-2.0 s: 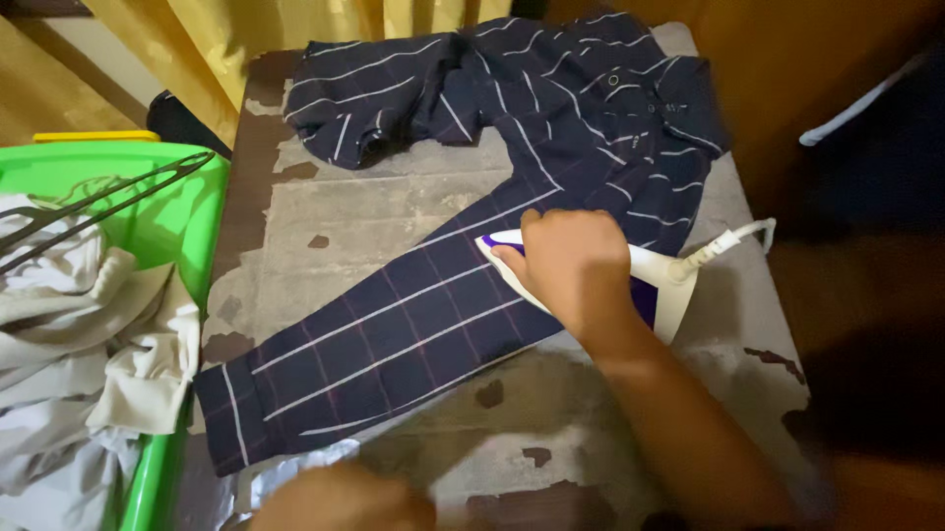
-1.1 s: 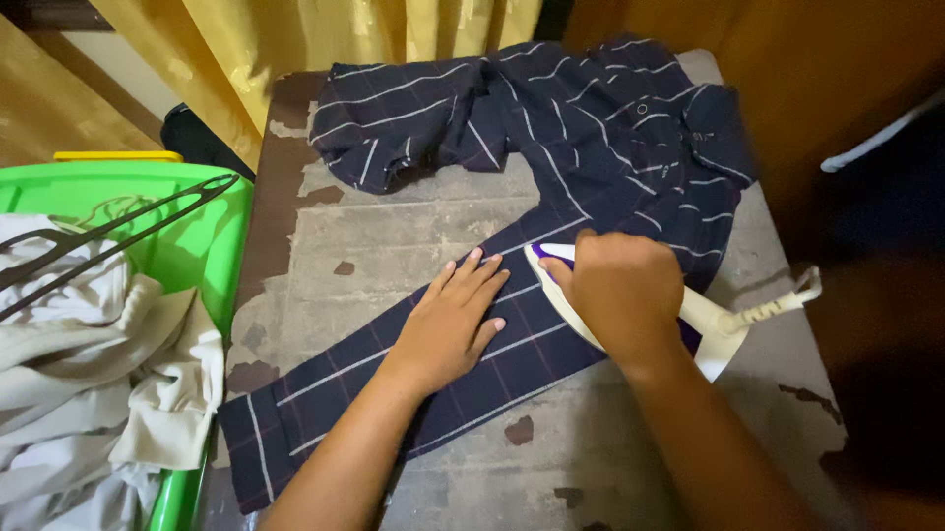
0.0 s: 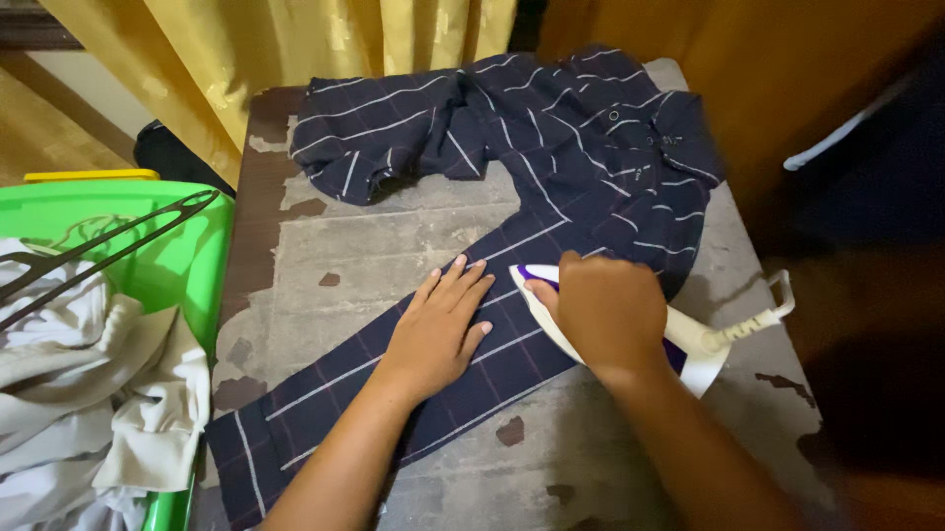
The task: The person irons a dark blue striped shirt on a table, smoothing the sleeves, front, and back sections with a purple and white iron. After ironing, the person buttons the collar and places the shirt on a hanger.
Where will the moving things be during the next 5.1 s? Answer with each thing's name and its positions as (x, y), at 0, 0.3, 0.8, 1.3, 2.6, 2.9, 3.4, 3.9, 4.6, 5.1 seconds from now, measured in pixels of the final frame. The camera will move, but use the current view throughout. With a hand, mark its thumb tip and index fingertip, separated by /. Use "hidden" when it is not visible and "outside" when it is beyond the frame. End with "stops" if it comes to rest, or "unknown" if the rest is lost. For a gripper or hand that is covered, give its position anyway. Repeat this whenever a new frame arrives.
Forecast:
purple and white iron: (623, 320) (610, 282) (622, 314) (718, 352) (824, 229) (817, 234) stops
dark blue striped shirt: (554, 184) (554, 184) (554, 184) (554, 184) (554, 184) (554, 184) (534, 199) (551, 181) (563, 176) (552, 164)
left hand: (489, 327)/(489, 276) (490, 327)/(490, 277) (494, 326)/(489, 275) (491, 325)/(491, 275) (507, 322)/(513, 278) (502, 308)/(494, 263) (456, 290)/(429, 276) (513, 335)/(489, 333) (520, 293)/(504, 259) (473, 194)/(416, 128)
right hand: (529, 283)/(577, 284) (515, 247)/(558, 244) (526, 292)/(567, 284) (673, 298)/(713, 296) (875, 239)/(879, 234) (849, 280)/(907, 287) (554, 352)/(554, 310) (652, 263)/(645, 260) (562, 317)/(592, 253) (598, 290)/(621, 294)

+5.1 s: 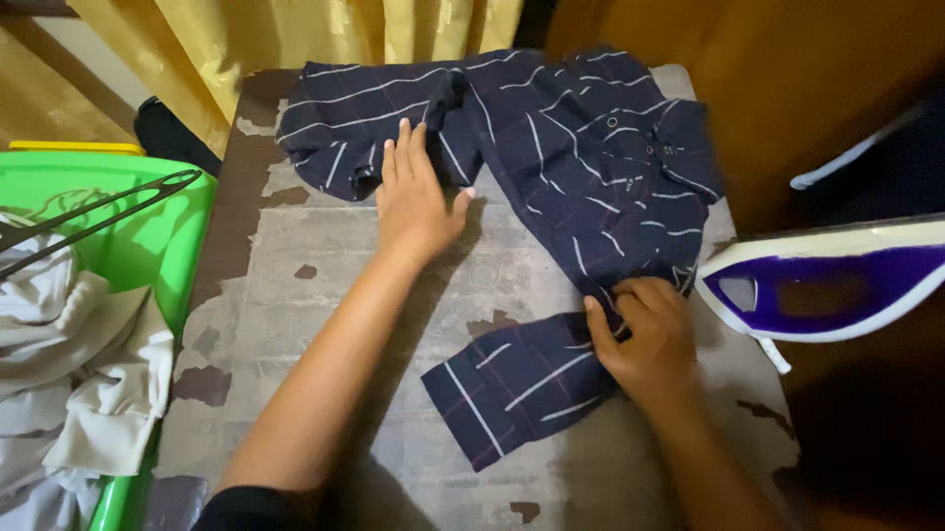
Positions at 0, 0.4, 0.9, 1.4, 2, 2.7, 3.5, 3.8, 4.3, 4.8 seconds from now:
dark blue striped shirt: (554, 170) (543, 165) (474, 203) (452, 246) (438, 243) (440, 275) (440, 277) (431, 282) (418, 274) (422, 278)
left hand: (471, 195)/(416, 123) (384, 165)/(388, 152) (269, 264)/(269, 270) (366, 430)/(344, 373) (201, 386)/(198, 375) (209, 457)/(219, 445) (474, 392)/(464, 384) (531, 392)/(522, 384) (552, 385)/(552, 378) (558, 381)/(550, 376)
right hand: (594, 302)/(617, 308) (622, 309)/(642, 273) (727, 322)/(732, 298) (679, 423)/(685, 378) (841, 426)/(850, 419) (689, 516)/(649, 480) (704, 371)/(715, 368) (715, 455)/(698, 445) outside/(713, 525) (839, 349)/(897, 317)

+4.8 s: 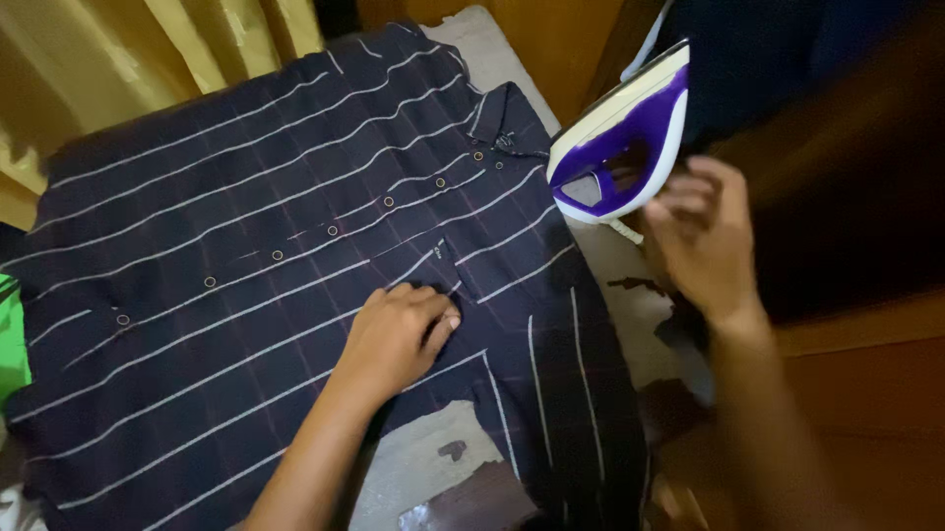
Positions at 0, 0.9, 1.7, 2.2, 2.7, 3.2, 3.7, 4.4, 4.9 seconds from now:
purple and white iron: (622, 145) (641, 131) (645, 128) (635, 130) (634, 128) (632, 133) (628, 131) (490, 241) (494, 242)
dark blue striped shirt: (310, 280) (310, 280) (326, 258) (331, 257) (331, 258) (328, 259) (314, 274) stops
left hand: (459, 320)/(452, 319) (566, 189)/(553, 160) (558, 176)/(577, 144) (561, 221)/(571, 217) (566, 216)/(569, 224) (588, 221)/(595, 214) (528, 282)/(545, 241) (389, 291)/(381, 246) (365, 293)/(353, 247)
right hand: (653, 206)/(687, 167) (620, 132)/(647, 148) (624, 135)/(639, 162) (615, 142)/(635, 169) (615, 137)/(634, 167) (616, 141)/(635, 167) (598, 143)/(637, 150) (454, 284)/(499, 235) (426, 267)/(463, 233)

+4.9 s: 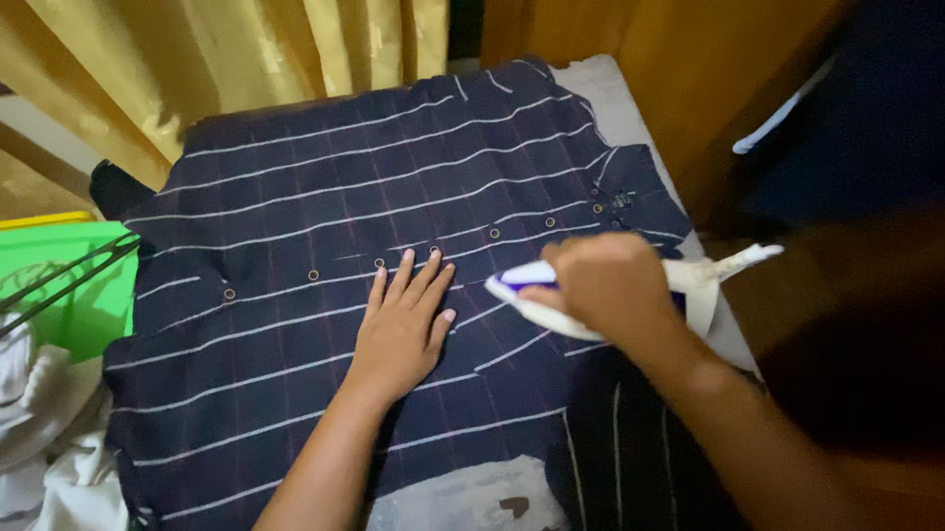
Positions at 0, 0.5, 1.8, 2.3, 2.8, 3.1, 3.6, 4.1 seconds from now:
purple and white iron: (608, 295) (629, 280) (630, 273) stops
right hand: (521, 300)/(564, 274) (542, 299)/(580, 270) (578, 250)/(601, 269) (578, 246)/(603, 272) (568, 246)/(596, 270) (570, 244)/(597, 269) (569, 246)/(598, 269) (564, 237)/(592, 259)

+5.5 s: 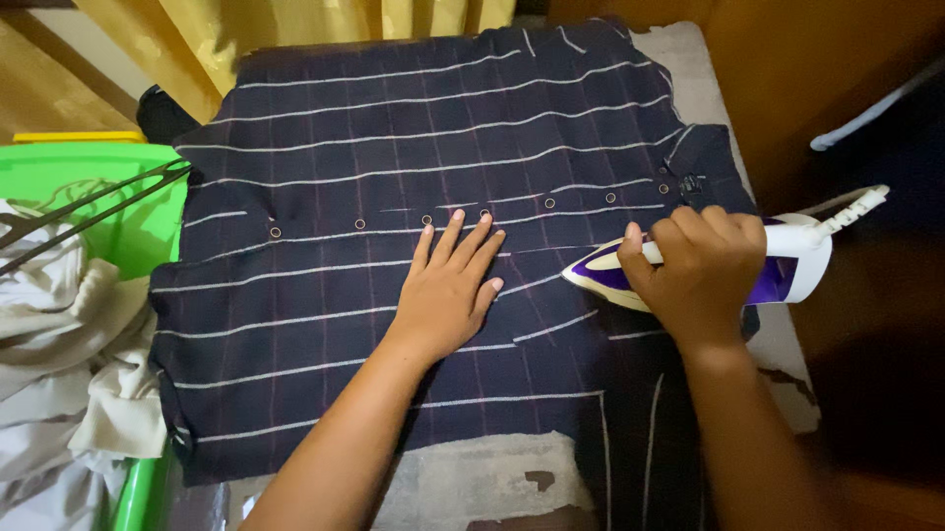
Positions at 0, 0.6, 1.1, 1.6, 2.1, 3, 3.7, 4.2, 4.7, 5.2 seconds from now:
purple and white iron: (701, 265) (702, 265) (687, 273) (618, 299) (528, 278) (413, 279) stops
dark blue striped shirt: (450, 243) (450, 243) (450, 243) (450, 243) (450, 243) (450, 243) (450, 243) (452, 234) (432, 236) (432, 231)
left hand: (499, 282)/(499, 233) (502, 281)/(500, 232) (503, 284)/(501, 233) (464, 314)/(473, 260) (330, 304)/(312, 259) (234, 278)/(214, 258) (194, 286)/(198, 249) (207, 286)/(194, 251) (198, 276)/(173, 252) (187, 298)/(152, 243)
right hand: (632, 225)/(661, 253) (639, 226)/(671, 261) (615, 222)/(646, 252) (538, 337)/(580, 293) (435, 287)/(482, 251) (334, 308)/(365, 269) (319, 295)/(361, 264) stops

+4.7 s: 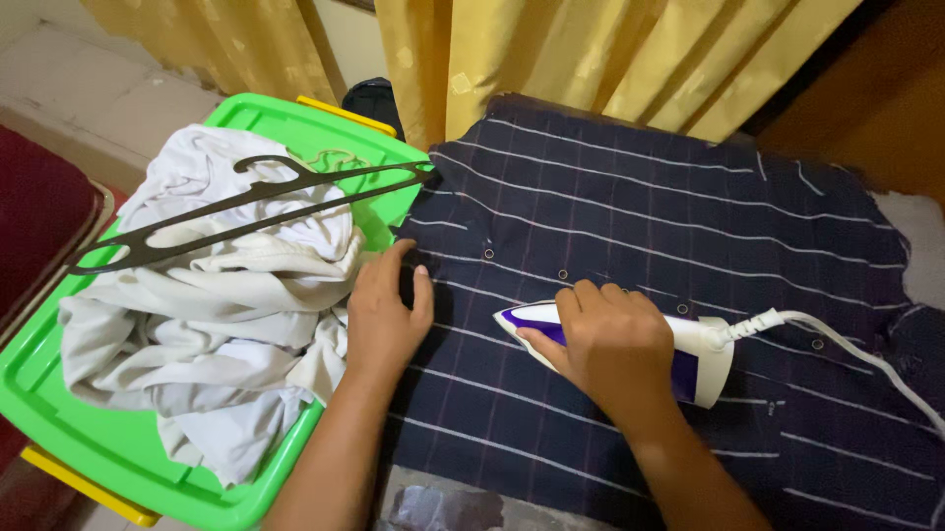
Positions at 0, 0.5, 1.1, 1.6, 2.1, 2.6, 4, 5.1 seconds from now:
purple and white iron: (617, 348) (617, 345) (623, 345) (626, 345) (613, 344) (593, 345) (557, 323) (592, 358)
left hand: (421, 267)/(412, 240) (397, 279)/(398, 226) (501, 334)/(498, 280) (470, 297)/(474, 277) (467, 293)/(459, 269) (463, 288)/(458, 270) (411, 260)/(452, 267) (477, 333)/(508, 293)
right hand: (521, 333)/(575, 323) (520, 330)/(576, 321) (519, 315)/(574, 296) (527, 316)/(583, 307) (511, 324)/(569, 311) (494, 347)/(542, 325) (465, 305)/(508, 283) (492, 358)/(525, 319)

